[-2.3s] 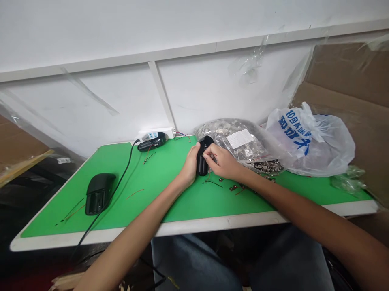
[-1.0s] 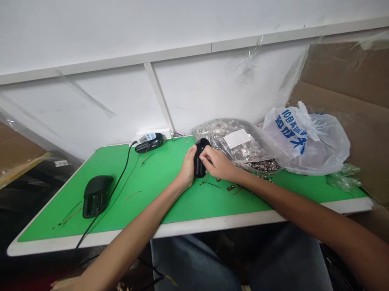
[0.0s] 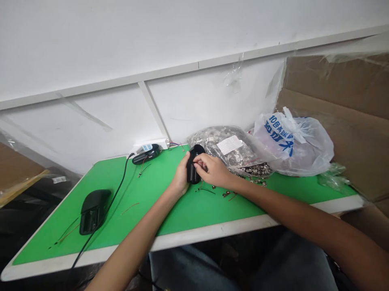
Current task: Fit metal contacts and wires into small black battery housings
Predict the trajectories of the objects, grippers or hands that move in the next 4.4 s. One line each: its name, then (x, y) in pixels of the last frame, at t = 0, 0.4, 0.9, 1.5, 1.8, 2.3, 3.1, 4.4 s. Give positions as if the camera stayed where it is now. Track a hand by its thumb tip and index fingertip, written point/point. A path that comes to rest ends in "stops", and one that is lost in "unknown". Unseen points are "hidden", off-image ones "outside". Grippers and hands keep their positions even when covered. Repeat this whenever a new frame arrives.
black battery housing with wires: (194, 164) (194, 165) (193, 165) (184, 157) (188, 157) (189, 158) (158, 90) (186, 98)
short red wire with metal contact: hidden hidden hidden (196, 150) (198, 144) (190, 131) (141, 48) (172, 74)
left hand: (192, 150)/(198, 158) (191, 150)/(198, 156) (189, 151)/(196, 156) (182, 154)/(190, 149) (186, 154)/(194, 150) (186, 154)/(191, 153) (50, 68)/(155, 99) (131, 83)/(173, 112)
right hand: (196, 165)/(195, 165) (196, 165)/(196, 166) (196, 164)/(194, 164) (201, 152)/(199, 148) (205, 147)/(202, 143) (194, 187)/(190, 161) (242, 26)/(168, 88) (223, 60)/(190, 98)

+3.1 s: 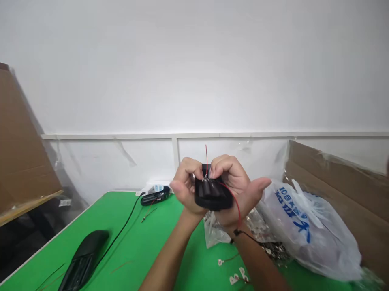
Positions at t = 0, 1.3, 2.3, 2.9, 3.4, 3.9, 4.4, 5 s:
black battery housing with wires: (212, 191) (220, 180) (201, 178) (197, 172) (194, 184) (197, 183) (206, 171) (205, 172)
short red wire with metal contact: (207, 164) (213, 161) (206, 160) (213, 161) (209, 164) (208, 166) (218, 160) (217, 161)
left hand: (166, 179)/(201, 182) (190, 171)/(206, 183) (172, 153)/(190, 175) (170, 163)/(200, 157) (201, 163)/(194, 178) (195, 182)/(191, 175) (187, 167)/(202, 158) (184, 165)/(203, 159)
right hand: (269, 183)/(214, 182) (249, 161)/(221, 177) (206, 165)/(209, 172) (206, 163)/(204, 169) (202, 168)/(202, 176) (200, 171)/(201, 179) (208, 162)/(205, 173) (206, 164)/(205, 172)

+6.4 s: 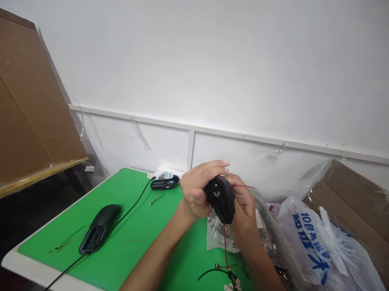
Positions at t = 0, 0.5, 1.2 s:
black battery housing with wires: (220, 198) (208, 190) (207, 193)
short red wire with metal contact: (239, 186) (230, 186) (230, 185)
left hand: (196, 203)/(230, 175) (175, 186)/(219, 176) (173, 190)/(219, 176)

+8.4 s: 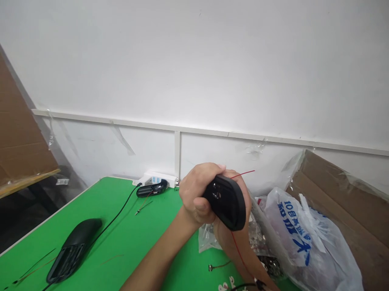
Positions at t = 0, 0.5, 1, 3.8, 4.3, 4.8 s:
black battery housing with wires: (225, 201) (221, 204) (223, 216) hidden hidden hidden
short red wire with metal contact: (240, 175) (235, 175) (242, 184) hidden hidden hidden
black battery housing: hidden hidden hidden (157, 269) (153, 258) (175, 230)
left hand: (201, 209)/(226, 171) (196, 207)/(227, 172) (196, 218)/(232, 180) (157, 290)/(153, 255) (154, 274)/(150, 245) (177, 244)/(169, 224)

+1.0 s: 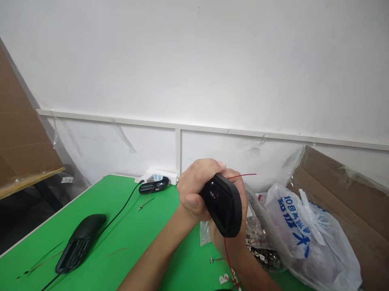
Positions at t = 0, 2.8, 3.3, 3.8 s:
black battery housing: hidden (160, 261) (156, 251) (176, 225)
left hand: (195, 204)/(230, 171) (160, 280)/(155, 247) (157, 266)/(153, 239) (178, 238)/(170, 219)

